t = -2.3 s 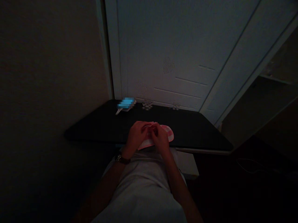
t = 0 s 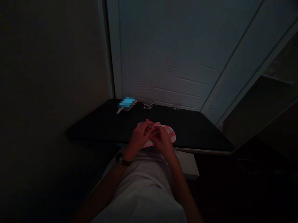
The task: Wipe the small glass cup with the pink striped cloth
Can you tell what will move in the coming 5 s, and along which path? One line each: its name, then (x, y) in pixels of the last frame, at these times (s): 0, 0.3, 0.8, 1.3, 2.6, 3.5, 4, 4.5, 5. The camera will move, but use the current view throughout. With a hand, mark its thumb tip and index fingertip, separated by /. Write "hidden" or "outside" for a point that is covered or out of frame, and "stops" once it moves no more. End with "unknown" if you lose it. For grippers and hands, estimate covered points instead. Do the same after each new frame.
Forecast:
right hand: (153, 136)/(154, 127) (171, 136)/(172, 130) (173, 132)/(174, 135) (154, 123)/(153, 124) (155, 129)/(154, 126) (159, 127)/(155, 127) (159, 128)/(157, 126) (159, 130)/(158, 128) (160, 130)/(156, 130)

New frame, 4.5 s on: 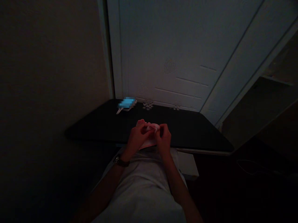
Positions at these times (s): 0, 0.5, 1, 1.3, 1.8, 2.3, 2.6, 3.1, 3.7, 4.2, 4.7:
right hand: (159, 131)/(158, 129) (160, 131)/(156, 131) (154, 131)/(154, 129) (153, 130)/(155, 129) (155, 130)/(154, 129) (155, 131)/(153, 130) (153, 131)/(152, 130) (153, 131)/(152, 130) (154, 133)/(153, 132) stops

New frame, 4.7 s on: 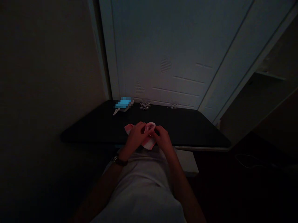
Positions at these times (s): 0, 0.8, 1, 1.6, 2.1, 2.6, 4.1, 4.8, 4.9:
right hand: (151, 132)/(151, 131) (151, 134)/(151, 133) (150, 132)/(150, 131) (152, 131)/(154, 121) (153, 129)/(154, 123) (154, 128)/(153, 128) (153, 130)/(151, 124) (155, 130)/(152, 124) (157, 129)/(154, 124)

